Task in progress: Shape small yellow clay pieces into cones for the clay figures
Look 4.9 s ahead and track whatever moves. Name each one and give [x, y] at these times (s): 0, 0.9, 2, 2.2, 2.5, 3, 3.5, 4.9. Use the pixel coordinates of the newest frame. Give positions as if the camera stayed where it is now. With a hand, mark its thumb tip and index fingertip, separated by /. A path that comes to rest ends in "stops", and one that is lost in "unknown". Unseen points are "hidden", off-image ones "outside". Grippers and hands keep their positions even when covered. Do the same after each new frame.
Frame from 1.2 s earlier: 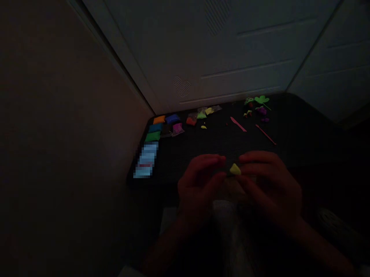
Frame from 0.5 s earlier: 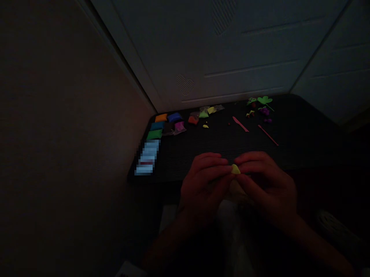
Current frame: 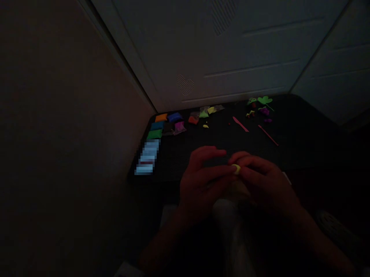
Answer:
small yellow clay piece: [236, 168] [229, 164] [227, 161] [226, 160] [228, 161] [228, 160] [226, 161] [229, 163]
left hand: [232, 179]/[237, 170] [225, 168]/[222, 165] [222, 163]/[222, 160] [223, 163]/[222, 158] [223, 166]/[224, 161] [224, 167]/[226, 159] [223, 166]/[223, 159] [225, 169]/[226, 162]
right hand: [238, 170]/[237, 171] [228, 170]/[229, 168] [228, 169]/[226, 163] [228, 169]/[226, 162] [229, 168]/[227, 164] [230, 166]/[228, 163] [229, 168]/[229, 164] [233, 171]/[230, 166]

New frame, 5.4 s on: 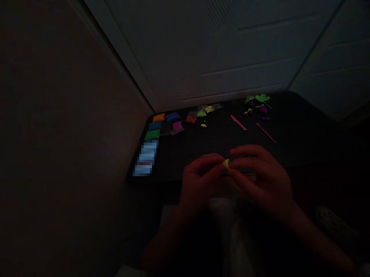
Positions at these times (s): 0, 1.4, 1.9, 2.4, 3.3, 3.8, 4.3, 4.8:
left hand: [222, 167]/[220, 160] [222, 170]/[222, 165] [225, 171]/[225, 165] [219, 161]/[220, 160] [223, 165]/[222, 162] stops

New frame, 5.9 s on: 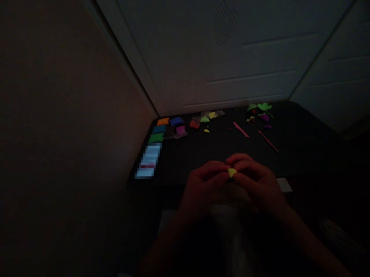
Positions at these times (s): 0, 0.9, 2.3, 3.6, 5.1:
right hand: [232, 176]/[233, 175] [234, 177]/[232, 172] [232, 174]/[226, 167] [231, 177]/[231, 174] [232, 177]/[230, 174]

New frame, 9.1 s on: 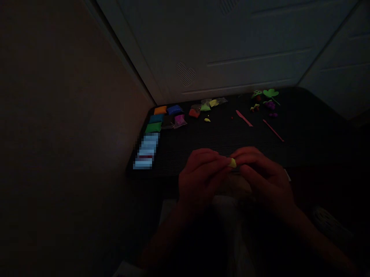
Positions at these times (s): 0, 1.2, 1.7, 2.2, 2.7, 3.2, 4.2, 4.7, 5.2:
left hand: [227, 170]/[233, 162] [228, 165]/[228, 159] [226, 164]/[225, 158] [226, 163]/[228, 156] [226, 163]/[229, 155] [227, 163]/[224, 152] [228, 164]/[220, 149] [228, 166]/[217, 147] [227, 167]/[218, 148]
right hand: [239, 169]/[233, 166] [232, 171]/[229, 165] [233, 170]/[230, 163] [231, 167]/[232, 159] stops

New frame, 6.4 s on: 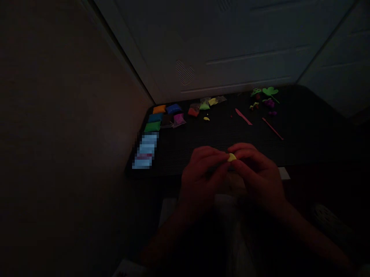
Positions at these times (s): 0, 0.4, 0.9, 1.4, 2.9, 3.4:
left hand: [226, 166]/[231, 158] [226, 166]/[230, 159] [226, 165]/[229, 157] [224, 166]/[228, 158] [222, 155]/[223, 155] [227, 157]/[225, 154]

